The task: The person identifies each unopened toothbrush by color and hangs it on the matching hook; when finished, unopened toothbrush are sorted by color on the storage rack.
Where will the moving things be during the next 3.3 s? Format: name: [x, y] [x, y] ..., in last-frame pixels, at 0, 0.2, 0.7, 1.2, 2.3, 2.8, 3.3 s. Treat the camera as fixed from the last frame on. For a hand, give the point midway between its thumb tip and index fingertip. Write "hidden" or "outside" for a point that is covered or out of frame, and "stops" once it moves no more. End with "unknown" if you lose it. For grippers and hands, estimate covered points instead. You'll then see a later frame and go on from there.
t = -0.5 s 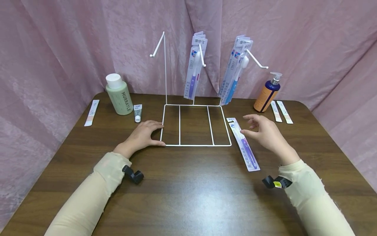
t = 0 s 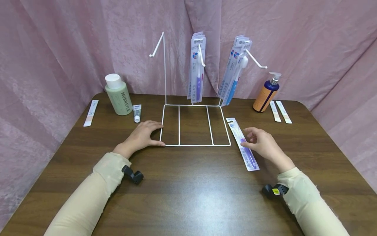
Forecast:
packaged purple toothbrush: [243, 144] [243, 144] [243, 144] [243, 145] [268, 116] [278, 90] [236, 93]
right hand: [241, 137] [240, 140] [238, 141] [240, 139] [269, 116] [277, 99] [239, 101]

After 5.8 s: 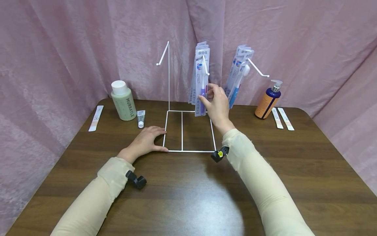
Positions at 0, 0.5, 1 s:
right hand: [201, 91] [201, 91] [209, 99]

